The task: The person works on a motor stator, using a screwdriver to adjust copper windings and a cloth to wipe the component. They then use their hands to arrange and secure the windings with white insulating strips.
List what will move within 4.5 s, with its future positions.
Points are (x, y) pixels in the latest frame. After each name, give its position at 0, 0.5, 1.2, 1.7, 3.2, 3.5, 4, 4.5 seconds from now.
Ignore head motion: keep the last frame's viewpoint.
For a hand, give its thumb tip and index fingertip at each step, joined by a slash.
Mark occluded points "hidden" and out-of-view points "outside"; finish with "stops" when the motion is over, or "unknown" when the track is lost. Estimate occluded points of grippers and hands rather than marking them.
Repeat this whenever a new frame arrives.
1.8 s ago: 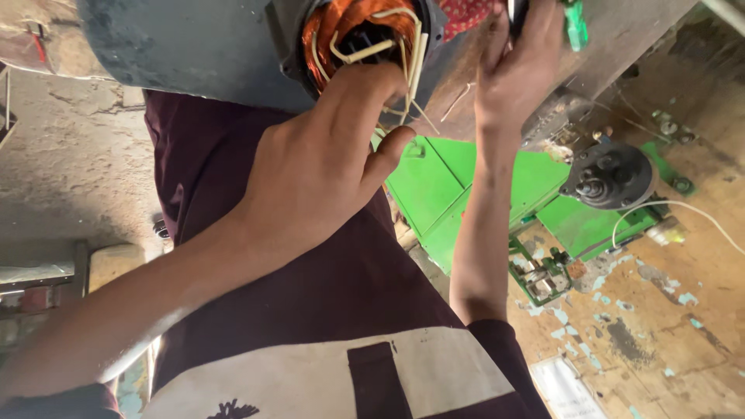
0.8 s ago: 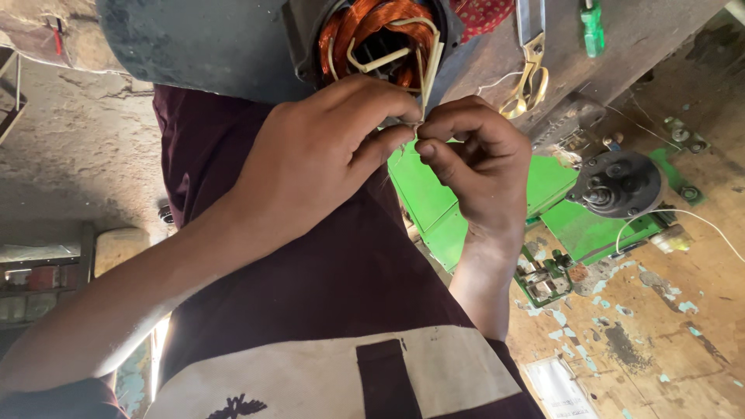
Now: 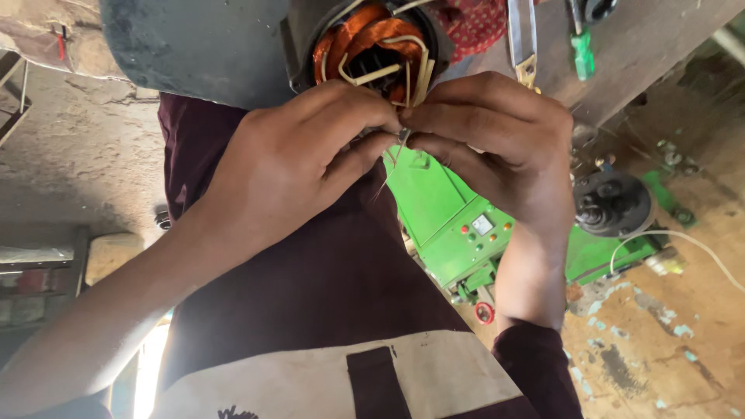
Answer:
left hand: (392, 149)/(384, 121) (401, 112)/(387, 95) (389, 103)/(388, 82) (394, 96)/(389, 90) (395, 106)/(382, 85) (402, 104)/(392, 93) (409, 113)/(393, 106) (412, 113)/(392, 101)
right hand: (409, 141)/(416, 110) (425, 99)/(423, 75) (423, 80)/(435, 62) (415, 91)/(419, 81) (429, 70)/(445, 59) (429, 67)/(443, 53) (435, 67)/(444, 62) (431, 74)/(443, 61)

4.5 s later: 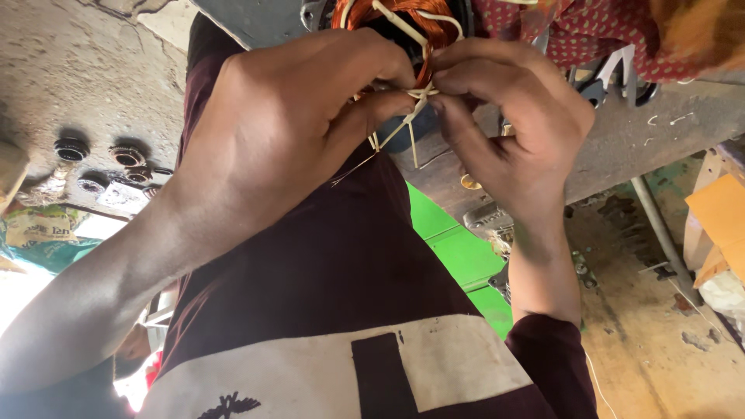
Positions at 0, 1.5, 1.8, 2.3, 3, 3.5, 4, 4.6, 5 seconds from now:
white sleeved stator lead wires: (421, 95) (414, 99) (401, 27) (380, 76) (400, 49) (430, 5) (429, 7) (410, 36) (381, 60)
left hand: (410, 106)/(396, 81) (393, 108)/(390, 82) (367, 28)/outside outside outside outside (399, 6)/outside (389, 21)/outside (358, 39)/(381, 13)
right hand: (435, 87)/(453, 76) (427, 101)/(441, 75) (449, 22)/(456, 7) (395, 3)/outside outside (420, 18)/outside (419, 39)/(460, 4) (392, 78)/(426, 72) (344, 92)/(373, 90)

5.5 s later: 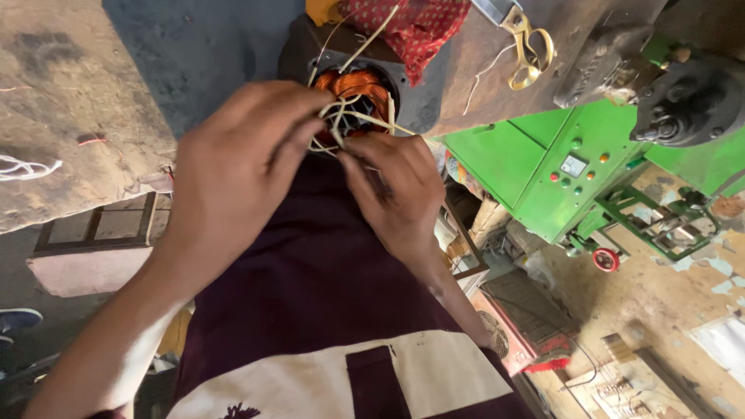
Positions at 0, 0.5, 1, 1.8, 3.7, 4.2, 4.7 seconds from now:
white sleeved stator lead wires: (342, 116) (348, 122) (350, 137) (343, 131) (376, 111) (387, 137) (361, 80)
left hand: (316, 124)/(320, 97) (328, 148)/(330, 101) (329, 129)/(338, 110) (329, 158)/(320, 139) (316, 82)/(320, 67) (333, 104)/(320, 65) unknown
right hand: (341, 156)/(353, 140) (354, 156)/(365, 138) (336, 169)/(360, 142) (357, 169)/(341, 151) (360, 32)/(367, 13) (361, 62)/(362, 34) (359, 60)/(360, 37)

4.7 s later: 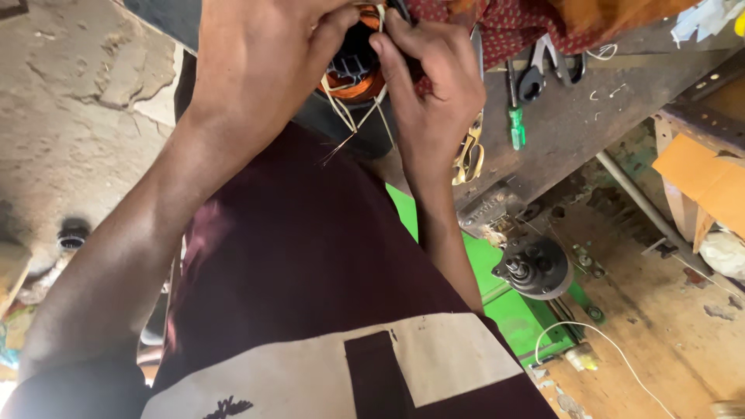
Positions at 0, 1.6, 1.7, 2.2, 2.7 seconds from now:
white sleeved stator lead wires: (370, 47) (370, 39) (370, 39) (354, 72) (349, 78)
short thin insulating sleeve: hidden hidden (337, 200) (304, 146) (313, 152)
right hand: (375, 37)/(395, 15) (356, 217)/(367, 201) (335, 230)/(344, 214) (311, 158)/(329, 155) (306, 173)/(320, 167)

